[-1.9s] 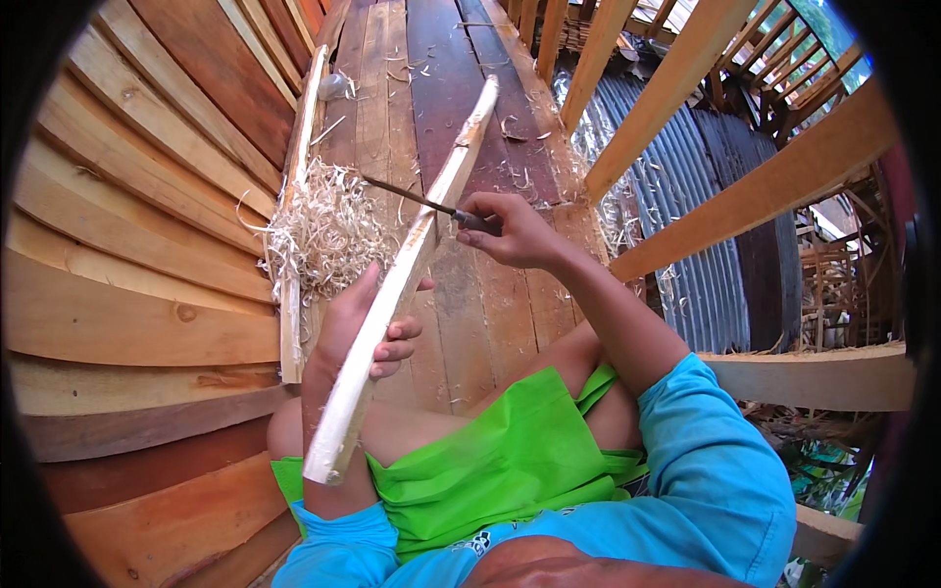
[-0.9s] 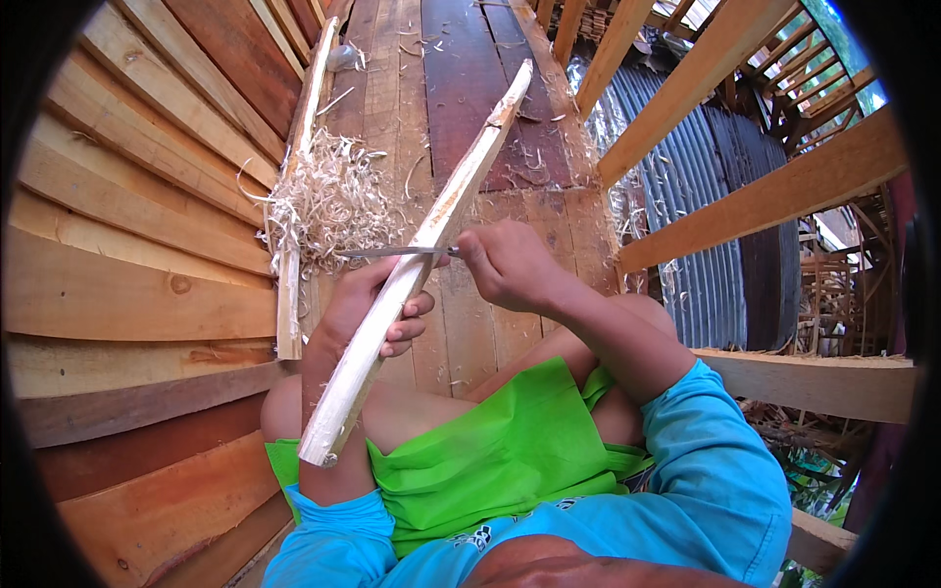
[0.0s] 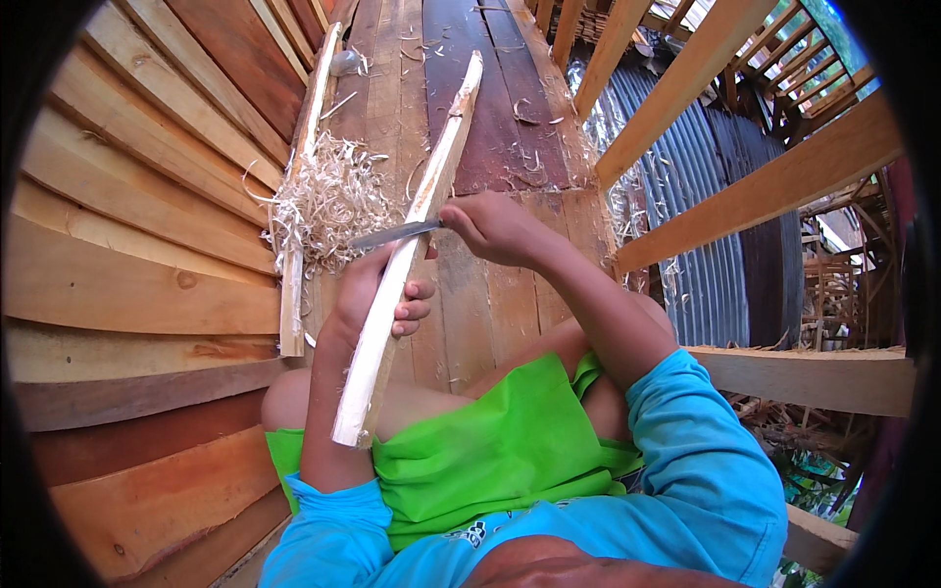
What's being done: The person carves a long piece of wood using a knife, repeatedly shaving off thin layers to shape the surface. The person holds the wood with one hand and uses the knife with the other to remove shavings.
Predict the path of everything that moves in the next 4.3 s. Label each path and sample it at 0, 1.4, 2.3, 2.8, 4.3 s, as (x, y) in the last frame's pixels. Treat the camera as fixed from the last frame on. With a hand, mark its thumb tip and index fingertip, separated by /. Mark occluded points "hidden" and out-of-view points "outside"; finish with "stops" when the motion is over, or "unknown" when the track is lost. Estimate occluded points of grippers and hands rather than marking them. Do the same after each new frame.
long pale carved wooden stick: (407, 247) (412, 254) (426, 242) (426, 248) (417, 240)
steel knife with dark handle: (422, 226) (417, 225) (428, 207) (431, 200) hidden
left hand: (395, 238)/(432, 255) (407, 257)/(432, 275) (423, 245)/(445, 263) (415, 243)/(440, 268) (396, 244)/(429, 275)
right hand: (448, 207)/(464, 224) (457, 200)/(476, 229) (460, 186)/(473, 212) (468, 176)/(479, 203) (514, 143)/(507, 179)

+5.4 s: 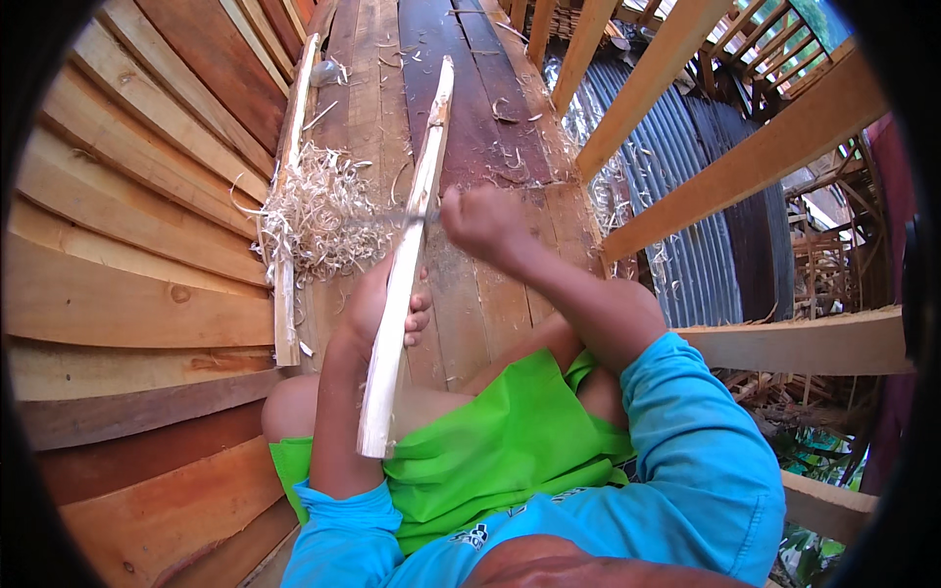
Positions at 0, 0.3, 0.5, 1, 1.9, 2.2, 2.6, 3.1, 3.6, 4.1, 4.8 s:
long pale carved wooden stick: (407, 256) (395, 261) (394, 258) (406, 253) (396, 246) (404, 248) (417, 249) (428, 253) (414, 253) (399, 244) (403, 258)
steel knife with dark handle: (416, 216) (404, 236) (413, 194) (421, 181) (405, 222) (414, 208) (440, 148) (469, 136) (464, 141) (458, 147) (412, 242)
left hand: (394, 250)/(422, 273) (379, 255)/(411, 280) (380, 250)/(412, 278) (387, 249)/(418, 275) (372, 253)/(406, 277) (378, 257)/(412, 287) (392, 256)/(420, 288) (400, 266)/(423, 297) (387, 270)/(418, 304) (380, 254)/(414, 282) (396, 248)/(426, 267)
right hand: (450, 195)/(468, 222) (434, 209)/(453, 234) (440, 181)/(457, 212) (451, 166)/(467, 196) (435, 194)/(452, 226) (453, 166)/(466, 199) (472, 136)/(480, 169) (498, 119)/(498, 148) (502, 122)/(504, 158) (475, 139)/(482, 180) (442, 220)/(462, 246)

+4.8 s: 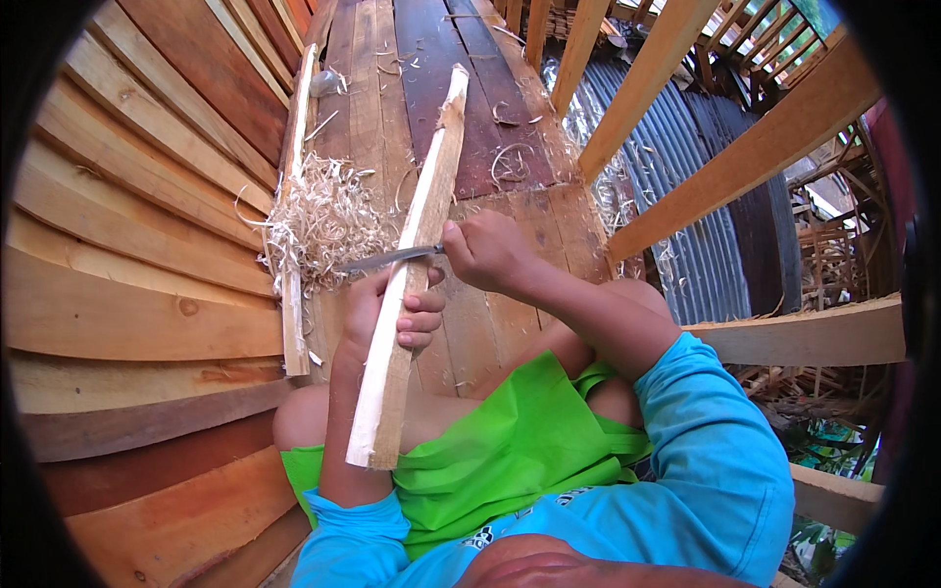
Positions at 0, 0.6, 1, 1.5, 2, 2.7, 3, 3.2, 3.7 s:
long pale carved wooden stick: (409, 268) (414, 258) (419, 255) (426, 243) (437, 259) (418, 264) (415, 261) (404, 272) (398, 272)
steel knife with dark handle: (418, 251) (421, 227) (438, 170) (435, 131) (443, 199) (432, 211) (425, 202) (393, 245) (399, 230)
left hand: (402, 258)/(433, 275) (406, 247)/(430, 267) (410, 251)/(434, 274) (411, 259)/(435, 281) (421, 263)/(449, 291) (408, 256)/(430, 278) (401, 258)/(426, 283) (395, 262)/(424, 291) (386, 261)/(417, 289)
right hand: (447, 228)/(468, 254) (452, 200)/(470, 222) (473, 168)/(478, 188) (479, 153)/(481, 173) (472, 182)/(485, 204) (457, 190)/(476, 214) (449, 174)/(469, 199) (433, 205)/(458, 230) (430, 205)/(454, 228)

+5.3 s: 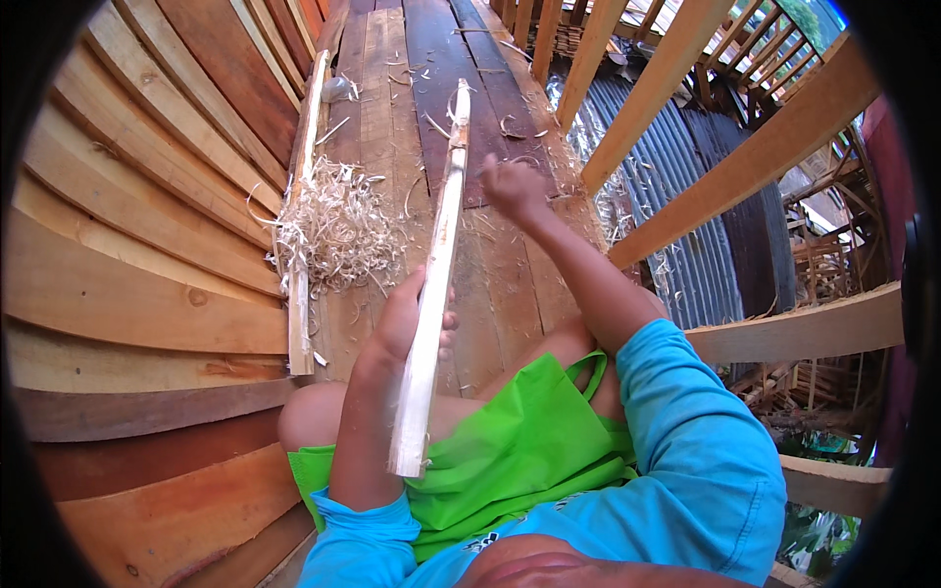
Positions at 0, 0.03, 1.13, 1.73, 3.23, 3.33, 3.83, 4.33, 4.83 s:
long pale carved wooden stick: (438, 273) (437, 273) (435, 268) (426, 272) (431, 240) (424, 237) (417, 215) (400, 218) (365, 226)
steel knife with dark handle: (460, 191) (461, 190) (458, 173) hidden (469, 179) (471, 170) (455, 152) (436, 167) (374, 240)
left hand: (422, 264)/(449, 296) (421, 264)/(449, 297) (415, 257)/(446, 287) (414, 253)/(443, 280) (417, 254)/(461, 257) (408, 253)/(435, 254) (405, 285)/(365, 277) (350, 291)/(333, 293) (307, 306)/(294, 307)
right hand: (496, 164)/(503, 191) (482, 176)/(493, 202) (473, 170)/(481, 204) (476, 176)/(485, 201) (451, 197)/(467, 227) (442, 195)/(460, 223) (444, 170)/(444, 199) (458, 169)/(462, 198) (432, 194)/(446, 228)

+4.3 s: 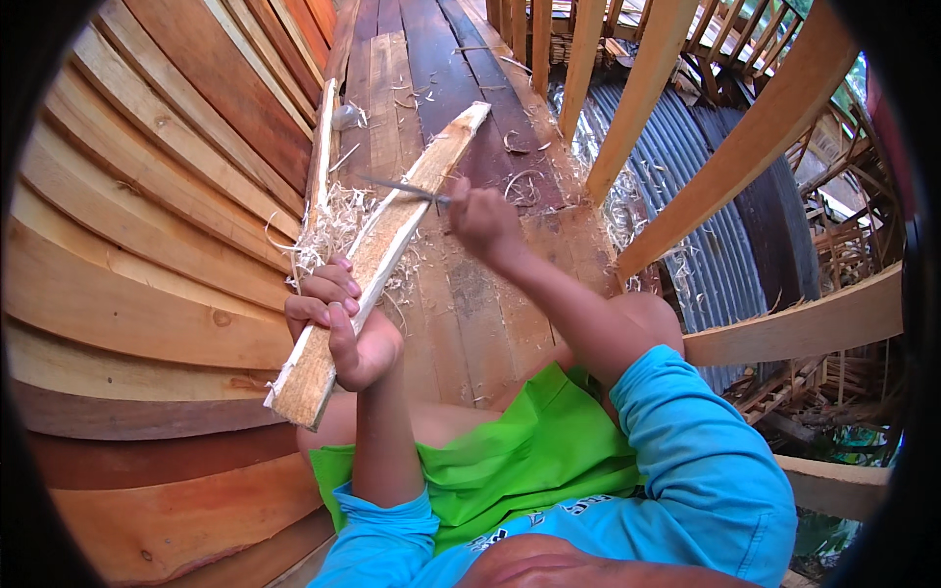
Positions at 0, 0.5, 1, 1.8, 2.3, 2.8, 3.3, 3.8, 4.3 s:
long pale carved wooden stick: (381, 247) (355, 256) (343, 259) (339, 261) (344, 254) (346, 257) (349, 257) (336, 262) (333, 283)
steel knife with dark handle: (425, 194) (374, 267) (407, 191) (417, 194) (404, 195) (378, 240) (400, 216) (406, 205) (425, 186)
left hand: (341, 314)/(329, 316) (308, 328)/(298, 330) (302, 326)/(298, 328) (300, 331)/(291, 335) (286, 330)/(281, 334) (298, 332)/(289, 334) (305, 325)/(296, 328) (278, 325)/(274, 333) (313, 304)/(297, 315)
right hand: (444, 194)/(452, 220) (423, 220)/(441, 250) (433, 196)/(451, 231) (439, 195)/(447, 235) (430, 204)/(451, 217) (427, 194)/(441, 224) (434, 206)/(446, 236) (424, 221)/(438, 226) (443, 204)/(458, 226)

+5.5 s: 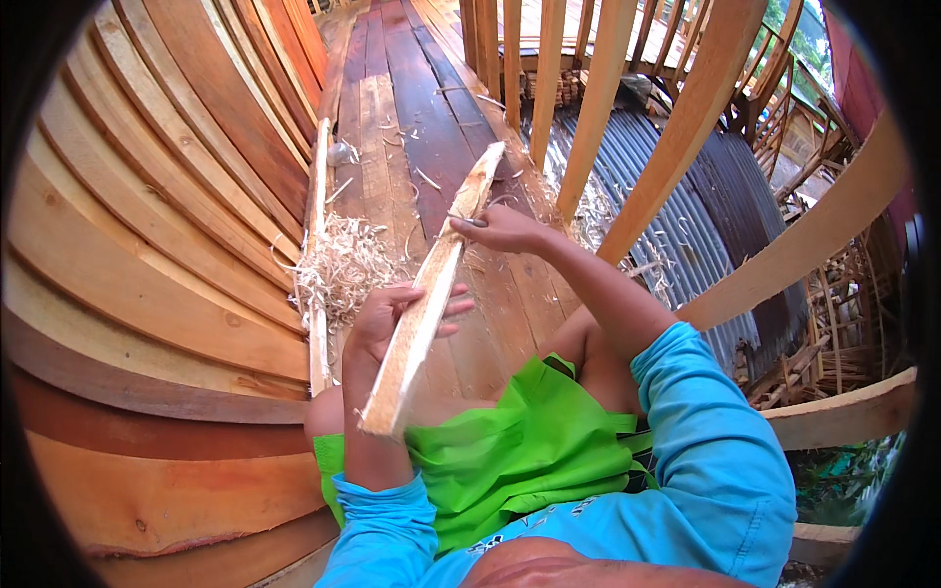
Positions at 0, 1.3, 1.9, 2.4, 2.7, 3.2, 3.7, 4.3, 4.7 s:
long pale carved wooden stick: (435, 279) (429, 293) (426, 298) (437, 297) (429, 292) (427, 289) (427, 284) (419, 285) (426, 289)
steel knife with dark handle: (469, 220) (444, 240) (441, 237) (449, 240) (445, 237) (441, 239) (437, 235) (455, 193) (454, 222)
left hand: (417, 284)/(449, 275) (422, 278)/(441, 297) (418, 279)/(439, 295) (415, 286)/(448, 297) (414, 282)/(447, 289) (412, 282)/(445, 290) (411, 280)/(445, 288) (403, 276)/(439, 282) (409, 281)/(446, 291)
right hand: (456, 218)/(473, 237) (472, 216)/(482, 234) (462, 218)/(479, 237) (467, 220)/(484, 240) (459, 229)/(481, 255) (458, 245)/(474, 254) (454, 241)/(469, 244) (465, 209)/(469, 210) (473, 224)/(473, 234)

